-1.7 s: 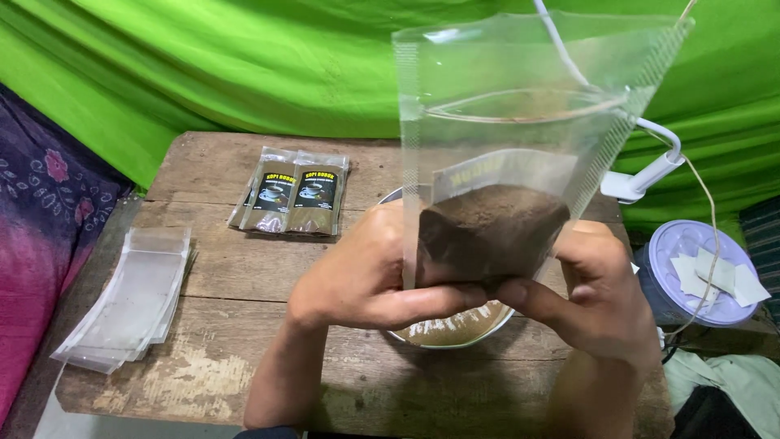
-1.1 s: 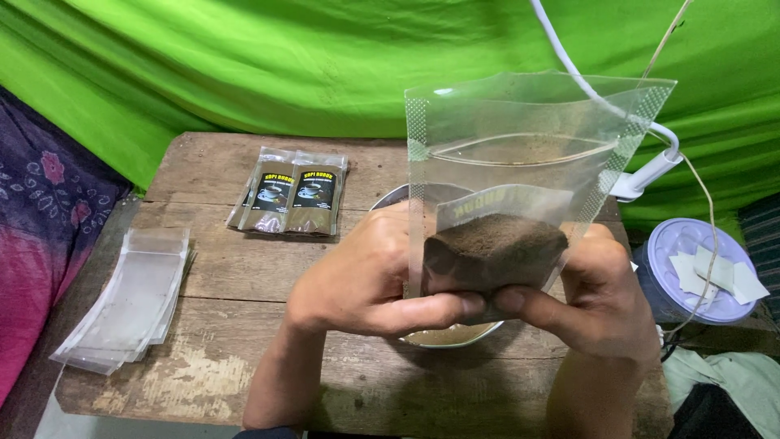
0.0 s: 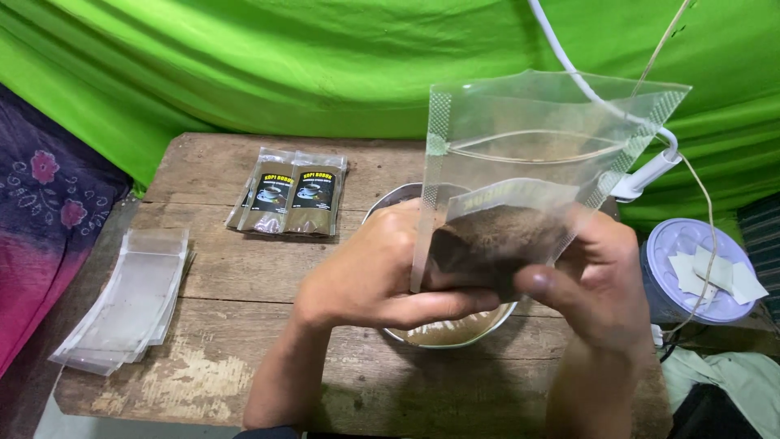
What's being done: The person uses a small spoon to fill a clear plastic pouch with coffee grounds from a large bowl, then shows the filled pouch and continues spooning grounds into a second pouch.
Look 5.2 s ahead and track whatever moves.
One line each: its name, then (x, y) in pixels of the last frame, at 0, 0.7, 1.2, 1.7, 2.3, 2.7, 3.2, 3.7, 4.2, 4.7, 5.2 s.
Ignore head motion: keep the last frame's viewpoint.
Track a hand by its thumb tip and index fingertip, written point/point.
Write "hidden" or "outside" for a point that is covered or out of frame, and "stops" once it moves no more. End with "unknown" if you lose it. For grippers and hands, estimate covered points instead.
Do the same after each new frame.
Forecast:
clear zip pouch with coffee grounds: (524, 191) (521, 195) (518, 195) (526, 205) (541, 218) (520, 195) (501, 179) (501, 153) (492, 146) (503, 173) (500, 202)
left hand: (480, 300)/(458, 292) (482, 299)/(480, 289) (481, 300)/(480, 275) (481, 294)/(475, 279) (485, 292)/(458, 279) (482, 286)/(486, 277) (480, 301)/(452, 288) (473, 296)/(453, 286) (481, 312)/(454, 280) (472, 278)/(471, 261) (477, 275)/(457, 261)
right hand: (527, 284)/(509, 228) (713, 284)/(592, 134) (706, 286)/(598, 139) (676, 284)/(570, 136) (676, 282)/(567, 148) (630, 264)/(591, 158) (515, 277)/(506, 220) (508, 297)/(494, 242) (513, 285)/(505, 268) (487, 298)/(487, 271) (489, 300)/(485, 277)

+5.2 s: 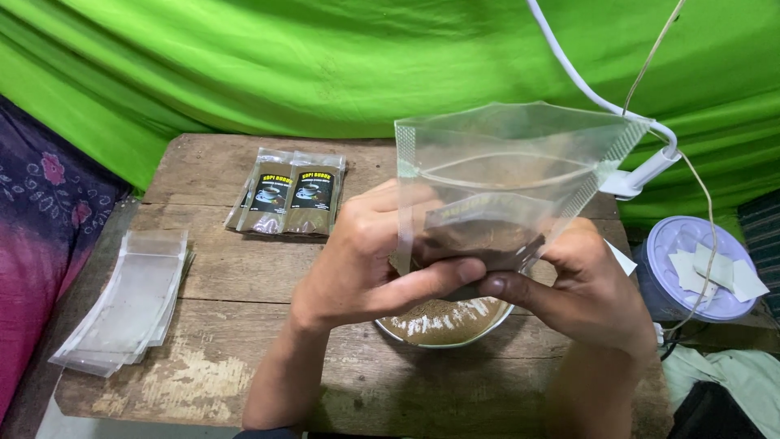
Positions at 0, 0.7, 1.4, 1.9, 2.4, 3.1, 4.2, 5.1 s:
clear zip pouch with coffee grounds: (497, 198) (516, 201) (489, 182) (498, 186) (493, 185) (498, 187) (501, 189) (529, 216)
left hand: (474, 270)/(455, 257) (472, 339)/(418, 301) (471, 295)/(451, 286) (473, 297)/(455, 282) (474, 302)/(460, 280) (474, 301)/(461, 277) (477, 304)/(475, 273) (484, 312)/(496, 269)
right hand: (486, 296)/(483, 273) (515, 285)/(512, 264) (656, 275)/(566, 147) (622, 196)/(576, 224) (597, 245)/(549, 175) (639, 268)/(564, 180) (626, 272)/(555, 154) (665, 291)/(550, 156)

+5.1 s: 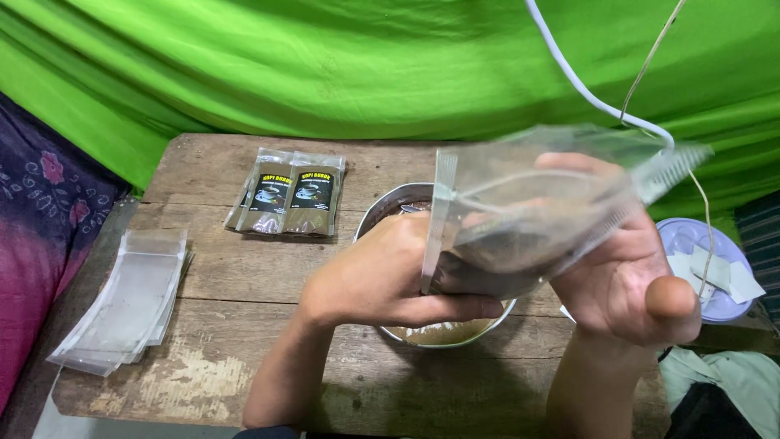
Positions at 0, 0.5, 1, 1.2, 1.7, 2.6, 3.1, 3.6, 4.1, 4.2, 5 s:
clear zip pouch with coffee grounds: (530, 216) (517, 194) (564, 136) (562, 135) (550, 144) (520, 165) (483, 177) (496, 131) (492, 132) (491, 126) (484, 176)
left hand: (484, 312)/(497, 269) (477, 308)/(464, 279) (366, 218)/(427, 94) (355, 228)/(410, 84) (410, 252)/(455, 125) (478, 278)/(458, 268) (478, 270)/(475, 254) (480, 280)/(428, 286) (486, 289)/(444, 298) (485, 268)/(465, 278) (479, 272)/(489, 215)
right hand: (668, 292)/(552, 155) (525, 269)/(520, 217) (546, 206)/(551, 176) (546, 206)/(551, 174) (543, 217)/(547, 173) (526, 261)/(520, 224) (505, 285)/(498, 261) (532, 280)/(498, 241) (520, 278)/(506, 254) (507, 254)/(499, 226) (496, 289)/(495, 261)

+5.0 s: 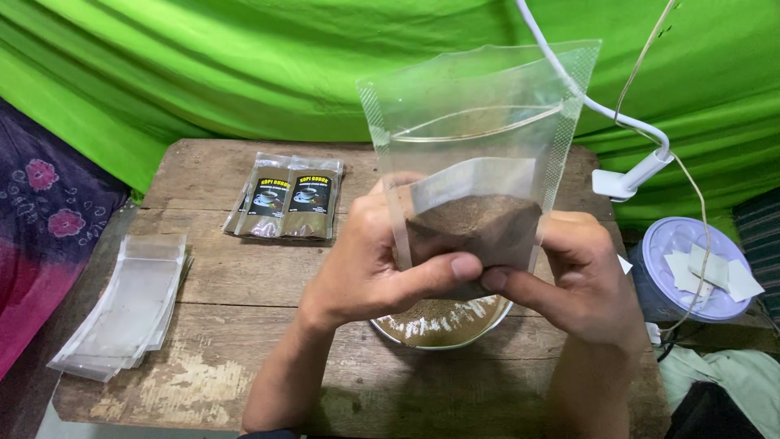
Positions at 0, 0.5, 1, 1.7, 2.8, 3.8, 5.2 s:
clear zip pouch with coffee grounds: (475, 177) (505, 200) (517, 194) (509, 195) (491, 196) (355, 176) (343, 253)
small white plastic spoon: (476, 261) (476, 261) (476, 261) (476, 261) (476, 261) (476, 261) (499, 241)
left hand: (470, 272)/(480, 216) (476, 304)/(483, 237) (470, 306)/(457, 295) (471, 305)/(478, 296) (475, 284)/(479, 247) (393, 209)/(317, 79) (370, 281)/(341, 199)
right hand: (490, 289)/(489, 261) (497, 296)/(489, 269) (516, 276)/(514, 273) (506, 269)/(492, 213) (506, 267)/(500, 205) (387, 309)/(399, 238) (525, 231)/(522, 225)

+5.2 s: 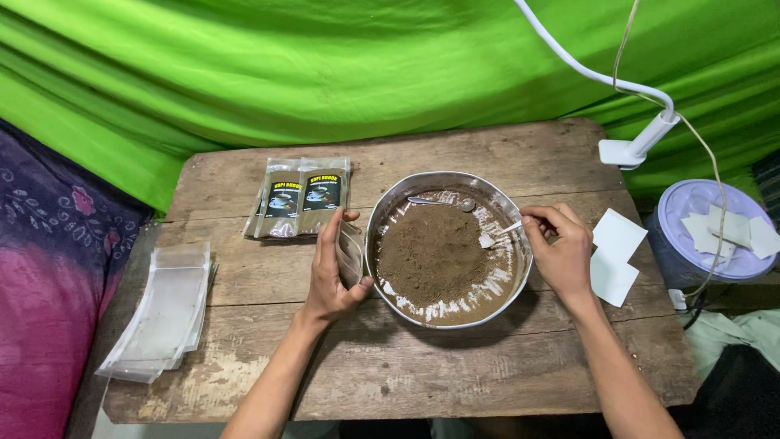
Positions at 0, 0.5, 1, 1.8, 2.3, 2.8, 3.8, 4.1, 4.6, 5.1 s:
clear zip pouch with coffee grounds: (351, 256) (363, 255) (367, 257) stops
small white plastic spoon: (502, 232) (493, 238) (487, 235) (462, 237) (388, 237) (470, 230) (435, 230) (370, 249) (463, 226) (463, 228)
left hand: (379, 280)/(345, 206) (382, 283)/(345, 210) (398, 286)/(357, 213) (391, 286)/(359, 221) (389, 286)/(357, 222) (390, 289)/(362, 224) (390, 294)/(360, 225) (389, 293)/(356, 224) (391, 295)/(361, 225) (393, 295)/(363, 224)
right hand: (527, 220)/(523, 214) (508, 233)/(501, 227) (510, 229)/(501, 227) (497, 227)/(490, 219) (429, 241)/(420, 233) (497, 223)/(488, 220) (475, 218)/(468, 210) (404, 256)/(394, 250) (495, 220)/(483, 216) (489, 228)/(477, 224)

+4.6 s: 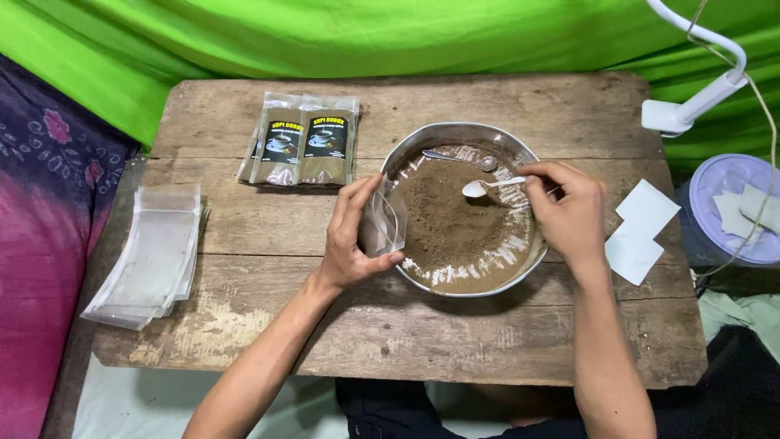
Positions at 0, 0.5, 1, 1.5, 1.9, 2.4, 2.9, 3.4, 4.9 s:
small white plastic spoon: (496, 184) (493, 187) (483, 186) (413, 204) (492, 186) (489, 187) (487, 191) (481, 187) (495, 180)
right hand: (532, 180)/(519, 174) (521, 188)/(510, 183) (528, 178)/(519, 167) (457, 231)/(443, 208) (526, 179)/(513, 175) (519, 183)/(507, 182) (518, 190)/(504, 187) (526, 180)/(511, 172) (527, 176)/(514, 169)

